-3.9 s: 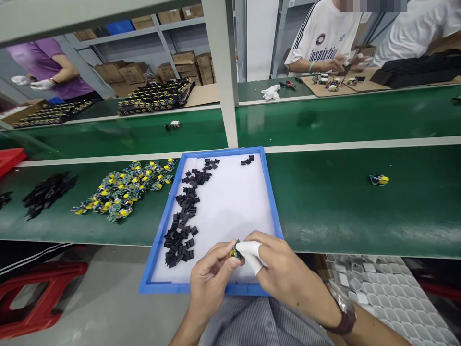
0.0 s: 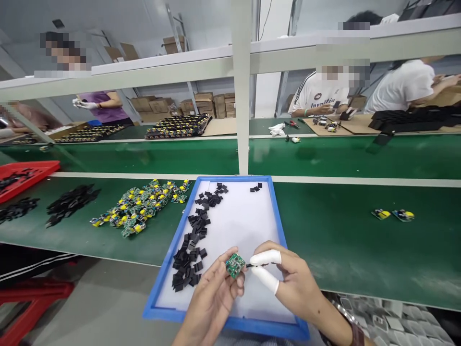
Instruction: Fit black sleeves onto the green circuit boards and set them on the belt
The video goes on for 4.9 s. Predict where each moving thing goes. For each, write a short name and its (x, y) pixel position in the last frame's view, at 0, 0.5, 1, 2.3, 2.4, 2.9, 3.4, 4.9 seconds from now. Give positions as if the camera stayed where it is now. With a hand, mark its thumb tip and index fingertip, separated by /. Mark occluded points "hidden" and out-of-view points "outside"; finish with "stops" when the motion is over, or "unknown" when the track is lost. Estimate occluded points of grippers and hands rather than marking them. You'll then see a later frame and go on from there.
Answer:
green circuit board with yellow part: (235, 264) (245, 271) (246, 271) (246, 275) (246, 275) (250, 277) (250, 279) (252, 281)
small black sleeve: (249, 265) (251, 269) (251, 267) (251, 272) (251, 272) (254, 275) hidden (255, 278)
left hand: (226, 262)/(236, 250) (243, 278)/(245, 260) (248, 287)/(246, 264) (250, 288)/(245, 267) (251, 288)/(246, 267) (255, 292)/(250, 270) (253, 294)/(248, 271) (256, 294)/(253, 273)
right hand: (256, 269)/(250, 267) (258, 276)/(251, 273) (259, 276)/(251, 275) (252, 277)/(250, 275) (252, 277)/(251, 274) (256, 283)/(254, 284) (257, 280)/(254, 278) (261, 281)/(255, 278)

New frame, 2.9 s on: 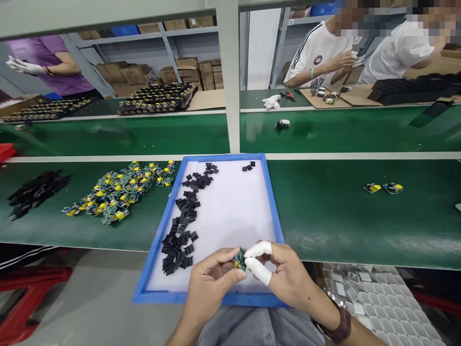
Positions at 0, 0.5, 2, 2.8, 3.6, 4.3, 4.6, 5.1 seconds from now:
green circuit board with yellow part: (240, 259) (240, 261) (242, 263) (241, 260) (241, 259) (243, 261) (242, 262) (244, 269)
left hand: (246, 274)/(240, 252) (243, 274)/(238, 254) (247, 274)/(244, 254) (245, 273)/(243, 254) (245, 272)/(241, 251) (245, 270)/(246, 252) (245, 267)/(245, 251) (245, 278)/(247, 259)
right hand: (246, 265)/(244, 266) (247, 261)/(245, 259) (252, 261)/(246, 260) (250, 261)/(243, 256) (255, 263)/(242, 259) (254, 265)/(239, 258) (256, 266)/(242, 269) (251, 262)/(246, 266)

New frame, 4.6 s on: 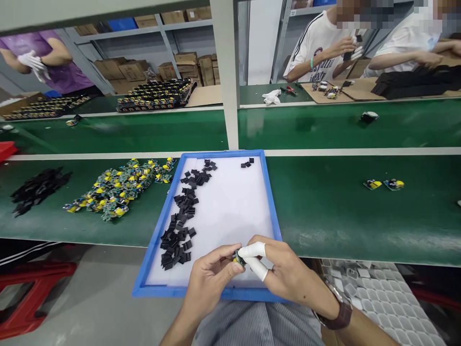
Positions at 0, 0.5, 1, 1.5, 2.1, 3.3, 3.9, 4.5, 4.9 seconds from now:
green circuit board with yellow part: (238, 258) (240, 264) (241, 260) (237, 259) (240, 259) (356, 188) stops
green circuit board with yellow part: hidden hidden hidden hidden hidden hidden hidden (158, 229) (206, 248)
small black sleeve: hidden hidden hidden hidden hidden hidden hidden (216, 184) (232, 237)
left hand: (241, 263)/(241, 247) (241, 274)/(243, 255) (244, 269)/(244, 250) (242, 269)/(243, 248) (239, 266)/(242, 248) (166, 234)/(165, 221) (165, 187)/(164, 183) (144, 228)/(154, 214) (211, 257)/(213, 233)
right hand: (251, 262)/(237, 265) (246, 258)/(242, 262) (250, 257)/(242, 254) (248, 259)/(239, 256) (247, 270)/(240, 266) (361, 179)/(362, 184) (210, 186)/(212, 187) (218, 182)/(212, 183) (239, 234)/(231, 235)

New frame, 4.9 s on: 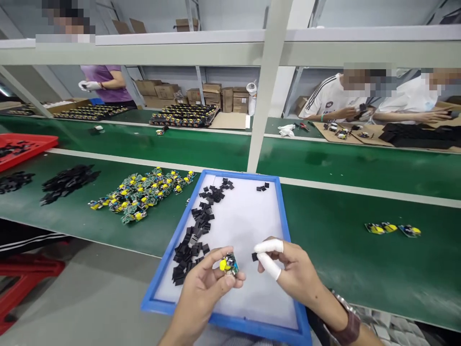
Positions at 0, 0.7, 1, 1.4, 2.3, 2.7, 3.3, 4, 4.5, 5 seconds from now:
green circuit board with yellow part: (229, 264) (245, 268) (246, 272) (251, 274) (254, 282) (254, 283) (255, 279) (255, 279) (256, 281) (257, 285)
small black sleeve: (255, 257) (259, 267) (255, 269) (255, 270) (259, 280) (258, 283) hidden hidden (260, 282) (260, 284)
left hand: (236, 274)/(234, 250) (241, 266)/(246, 257) (251, 283)/(244, 266) (252, 284)/(248, 271) (254, 294)/(256, 278) (253, 294)/(258, 276) (251, 290)/(255, 268) (252, 291)/(256, 273) (252, 293)/(259, 281) (253, 297)/(262, 282)
right hand: (261, 255)/(254, 255) (267, 269)/(262, 265) (263, 273)/(259, 264) (263, 275)/(258, 267) (266, 285)/(258, 286) (265, 286)/(261, 288) (266, 280)/(259, 276) (269, 282)/(264, 280) (268, 288)/(261, 288) (265, 289)/(262, 292)

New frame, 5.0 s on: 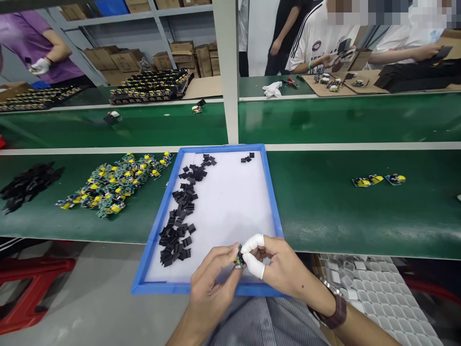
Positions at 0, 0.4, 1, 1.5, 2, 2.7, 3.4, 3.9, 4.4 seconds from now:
green circuit board with yellow part: (239, 258) (237, 256) (241, 257) (245, 257) (241, 255) (237, 254) (230, 257) (325, 183) (369, 164)
small black sleeve: (242, 257) (240, 254) (241, 254) (244, 254) (242, 253) (240, 254) (235, 250) hidden hidden
left hand: (237, 268)/(243, 256) (236, 267)/(242, 255) (241, 264)/(246, 250) (240, 262)/(247, 251) (241, 262)/(245, 250) (240, 262)/(246, 248) (233, 261)/(236, 247) unknown
right hand: (248, 260)/(244, 263) (247, 260)/(246, 264) (264, 266)/(262, 274) (254, 257)/(245, 257) (256, 258)/(243, 262) (254, 258)/(238, 260) (242, 263)/(236, 263) (325, 187)/(317, 191) (356, 170)/(357, 165)

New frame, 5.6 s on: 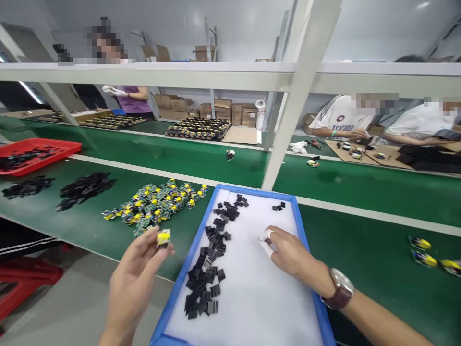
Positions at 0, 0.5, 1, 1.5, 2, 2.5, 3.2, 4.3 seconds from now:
green circuit board with yellow part: (164, 237) (252, 280) (278, 284) (272, 284) (266, 288) (271, 299) (260, 302) (281, 312)
small black sleeve: (268, 241) (277, 263) (282, 287) (284, 296) (285, 309) (290, 324) (283, 310) (303, 312)
left hand: (165, 247)/(159, 230) (254, 291)/(255, 270) (285, 297)/(288, 311) (282, 296)/(287, 319) (275, 303)/(279, 321) (282, 320)/(288, 332) (270, 321)/(285, 319) (281, 323)/(281, 298)
right hand: (273, 248)/(261, 249) (297, 271)/(277, 270) (286, 290)/(284, 285) (292, 303)/(287, 287) (292, 320)/(286, 310) (301, 337)/(298, 337) (297, 325)/(290, 301) (310, 313)/(303, 306)

